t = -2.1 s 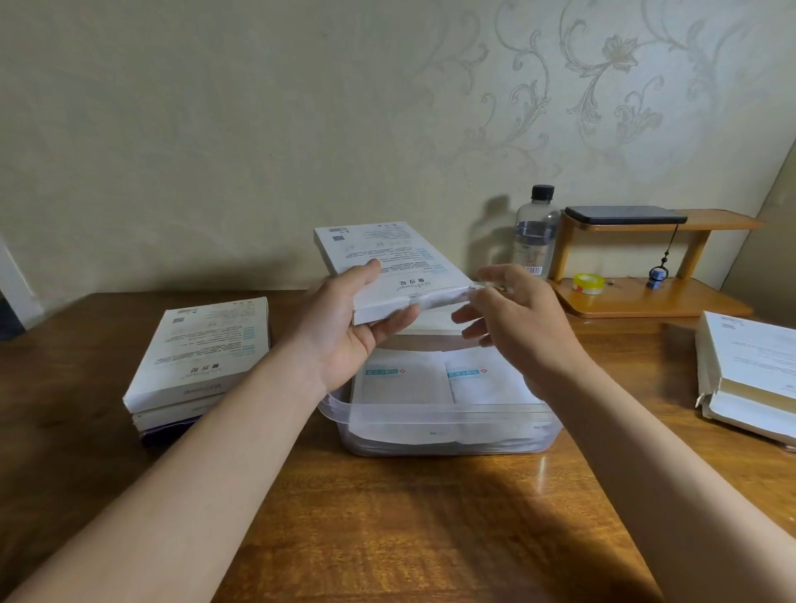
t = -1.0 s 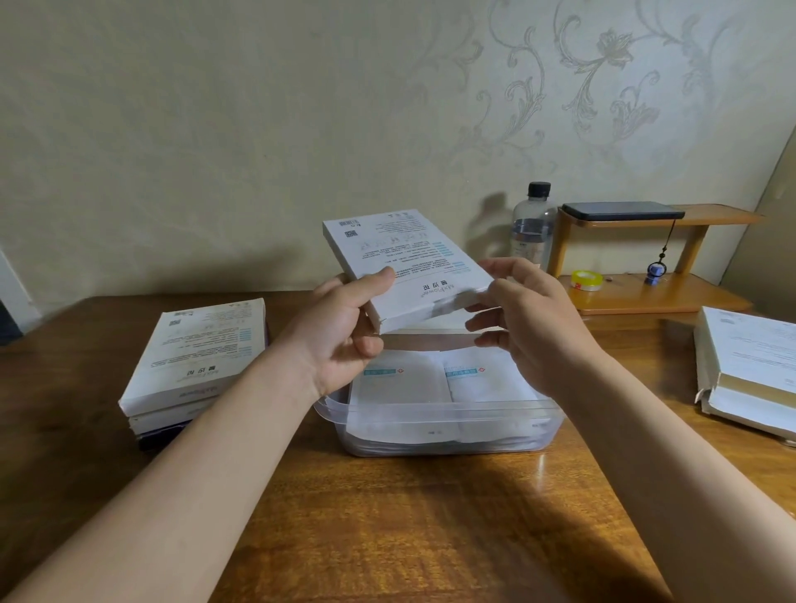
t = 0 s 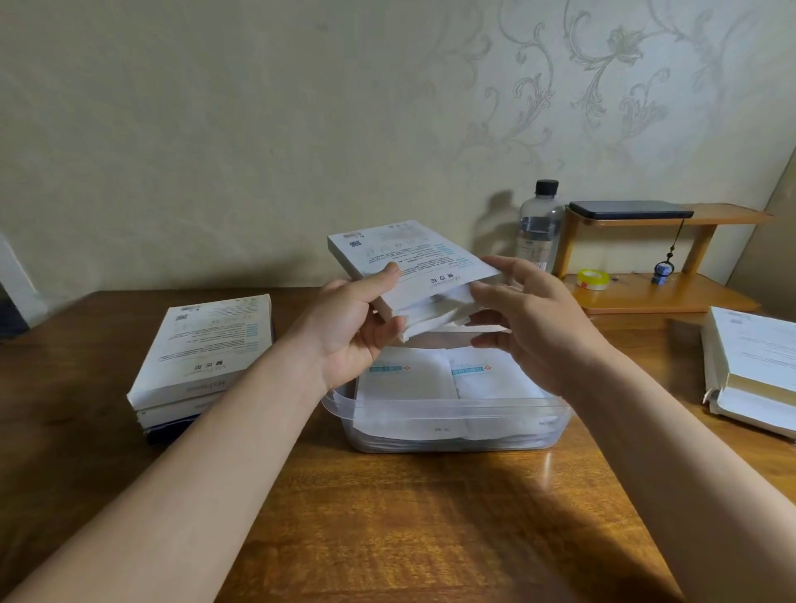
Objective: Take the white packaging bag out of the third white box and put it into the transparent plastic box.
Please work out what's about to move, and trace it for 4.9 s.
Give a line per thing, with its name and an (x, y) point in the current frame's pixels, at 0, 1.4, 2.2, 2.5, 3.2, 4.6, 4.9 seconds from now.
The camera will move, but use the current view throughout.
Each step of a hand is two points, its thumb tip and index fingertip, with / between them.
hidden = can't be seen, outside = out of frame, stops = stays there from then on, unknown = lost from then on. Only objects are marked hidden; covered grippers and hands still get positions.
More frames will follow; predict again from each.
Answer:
white printed cardboard box: (413, 266) (416, 282) (392, 263) (392, 263) (384, 253) (377, 270) (384, 276)
left hand: (401, 271)/(413, 269) (393, 267)/(408, 272) (395, 264)/(404, 257) (397, 266)/(404, 259) (387, 253)/(406, 260) (393, 265)/(410, 265) (393, 266)/(410, 265)
right hand: (470, 291)/(473, 262) (504, 281)/(488, 271) (429, 303)/(410, 291) (421, 311)/(402, 308) (374, 281)/(379, 294) (441, 305)/(413, 300) (424, 300)/(420, 309)

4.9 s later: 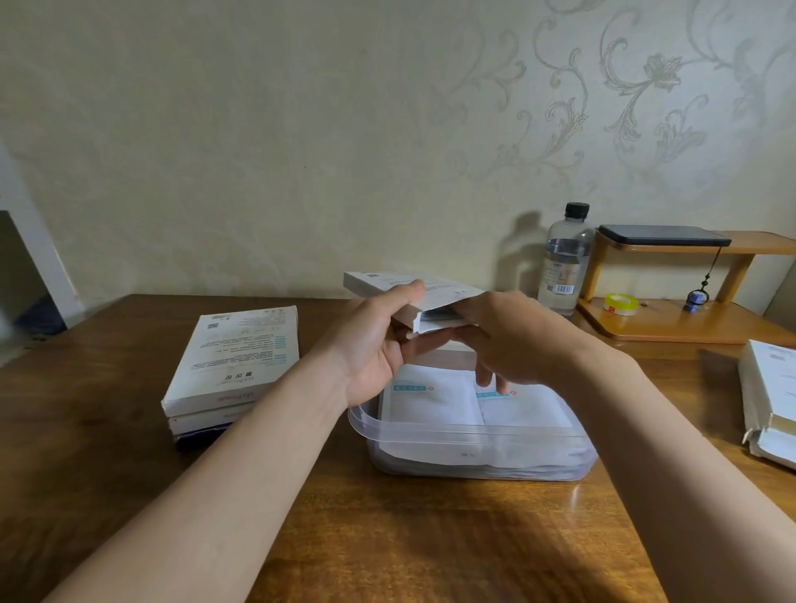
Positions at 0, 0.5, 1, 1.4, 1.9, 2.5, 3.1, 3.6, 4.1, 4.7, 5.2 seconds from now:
white printed cardboard box: (414, 296) (412, 296) (410, 295) (406, 294) (402, 298) (386, 290) (389, 290) (389, 290) (390, 290) (396, 291) (419, 297)
white sachet with teal label: hidden hidden hidden (435, 299) (473, 252) (523, 345) (515, 395) (522, 423) (529, 425) stops
left hand: (424, 287)/(440, 286) (418, 285)/(433, 286) (415, 282)/(428, 288) (412, 281)/(423, 288) (406, 280)/(407, 286) (406, 282)/(402, 288) (398, 280)/(395, 287) (401, 283)/(398, 286) (402, 283)/(399, 288) (404, 281)/(401, 287) (407, 277)/(419, 282)
right hand: (452, 321)/(447, 331) (444, 312)/(442, 316) (455, 306)/(451, 312) (453, 296)/(461, 300) (514, 210)/(518, 210) (523, 262)/(522, 274) (514, 346)/(506, 320) (478, 442)/(461, 372) (503, 443)/(483, 377) (500, 460)/(488, 382) (464, 325)/(446, 293)

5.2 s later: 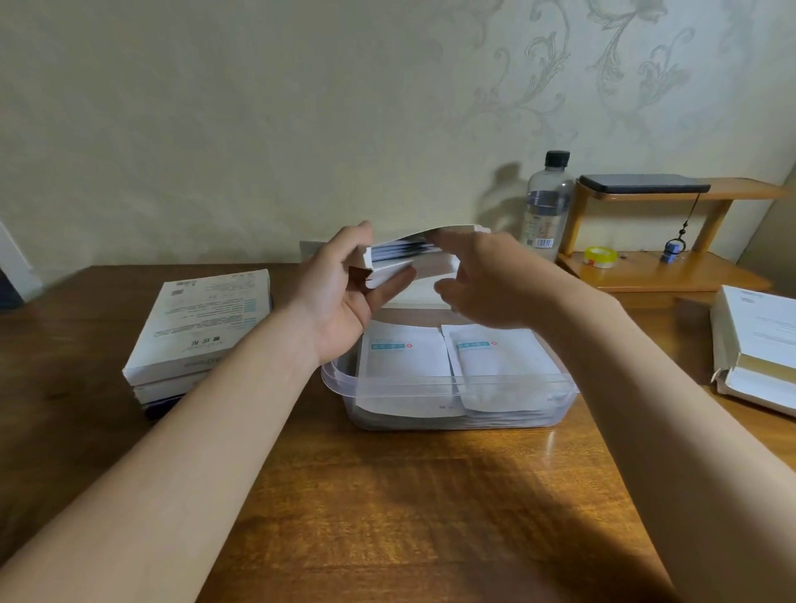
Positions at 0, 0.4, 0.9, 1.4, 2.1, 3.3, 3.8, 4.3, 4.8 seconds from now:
white printed cardboard box: (392, 251) (392, 257) (389, 257) (370, 254) (352, 245) (352, 241) (355, 239) (357, 240) (363, 239)
white sachet with teal label: hidden hidden (422, 261) (422, 220) (485, 282) (414, 359) (404, 360) stops
left hand: (378, 229)/(392, 235) (387, 239)/(405, 240) (387, 236)/(400, 244) (373, 235)/(375, 239) (363, 231)/(359, 238) (364, 233)/(362, 236) (365, 233)/(363, 237) stops
right hand: (440, 278)/(420, 246) (444, 274)/(416, 285) (430, 276)/(451, 273) (446, 210)/(462, 209) (488, 209)/(501, 218) (439, 369)/(427, 324) (405, 370)/(397, 315) (395, 409)/(376, 334) (395, 407)/(381, 332)

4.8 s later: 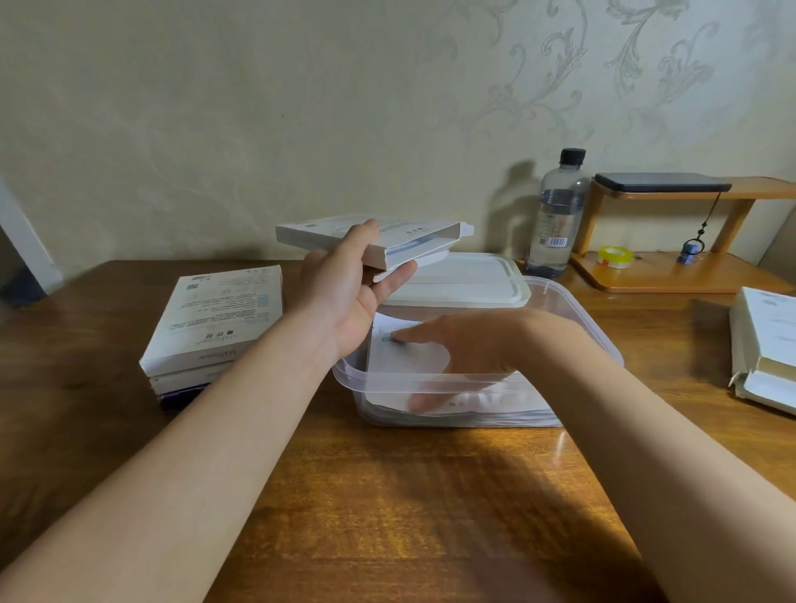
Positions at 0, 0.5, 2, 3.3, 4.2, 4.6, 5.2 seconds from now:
white sachet with teal label: hidden hidden (436, 252) (513, 331) (511, 367) stops
left hand: (383, 230)/(380, 236) (371, 218)/(384, 232) (384, 234)/(386, 241) stops
right hand: (405, 403)/(391, 329) (450, 251)/(437, 227) (452, 257)/(463, 265) (495, 291)/(506, 283) (468, 387)/(472, 340) (477, 391)/(476, 327) (482, 408)/(471, 335)

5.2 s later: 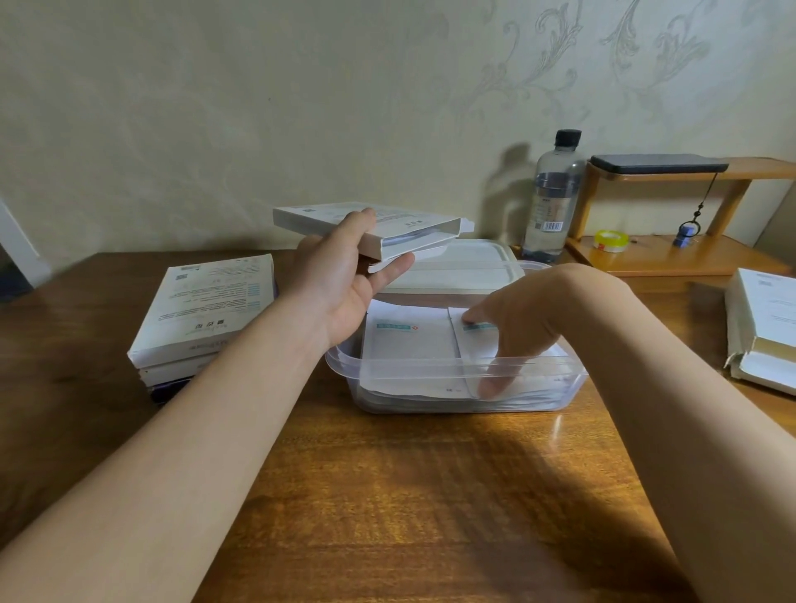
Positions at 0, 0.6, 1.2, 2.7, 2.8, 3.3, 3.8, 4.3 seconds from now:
white printed cardboard box: (371, 226) (370, 230) (388, 226) (369, 225) (368, 224) (352, 225) stops
white sachet with teal label: hidden hidden hidden (442, 176) (449, 171) (470, 212) (453, 305) (434, 327)
left hand: (376, 217)/(374, 222) (368, 208)/(379, 223) (392, 214)/(406, 228) (377, 216)/(380, 222) (378, 218)/(378, 226) (371, 215)/(373, 225) (361, 212)/(366, 219) (362, 213)/(365, 220)
right hand: (479, 393)/(467, 321) (427, 284)/(434, 230) (426, 285)/(408, 257) (464, 139)/(474, 138) (477, 130)/(483, 132) (519, 165)/(512, 167) (460, 249)/(460, 260) (458, 320)/(442, 270)

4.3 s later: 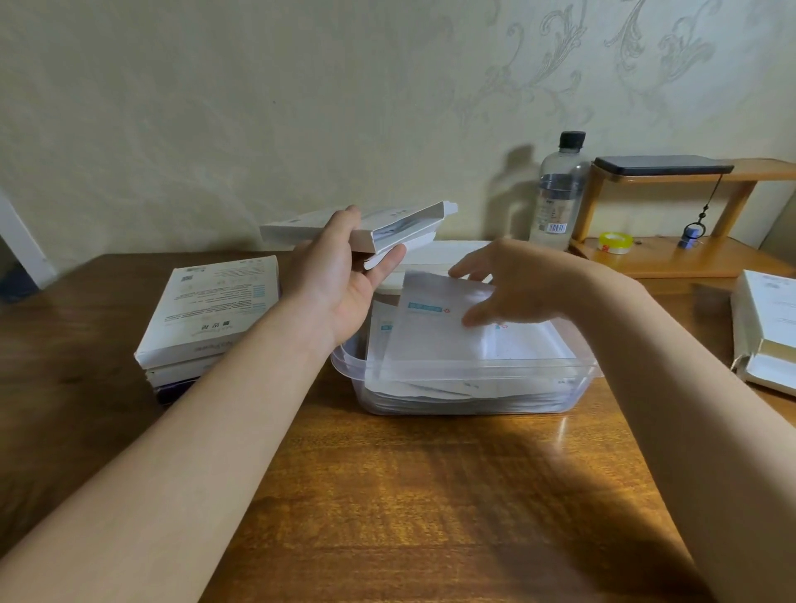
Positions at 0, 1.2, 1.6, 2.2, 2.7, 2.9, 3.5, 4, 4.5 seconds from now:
white printed cardboard box: (358, 225) (361, 221) (364, 224) (370, 225) (402, 225) (402, 228) (370, 225) (363, 227) (362, 219)
white sachet with teal label: (439, 328) (416, 344) stops
white sachet with teal label: hidden hidden hidden hidden hidden hidden (427, 226) (476, 168) (507, 271)
left hand: (367, 214)/(370, 221) (369, 214)/(372, 220) (372, 213)/(373, 219) (369, 208)/(378, 219) (385, 211)/(412, 225) (386, 212)/(408, 223) (367, 210)/(375, 220) (370, 211)/(373, 217) (368, 211)/(371, 215)
right hand: (463, 322)/(446, 272) (396, 365)/(384, 308) (397, 372)/(381, 320) (440, 241)/(430, 231) (443, 265)/(420, 252) (439, 264)/(409, 248) (440, 231)/(453, 236) (490, 159)/(505, 164) (503, 211)/(514, 212)

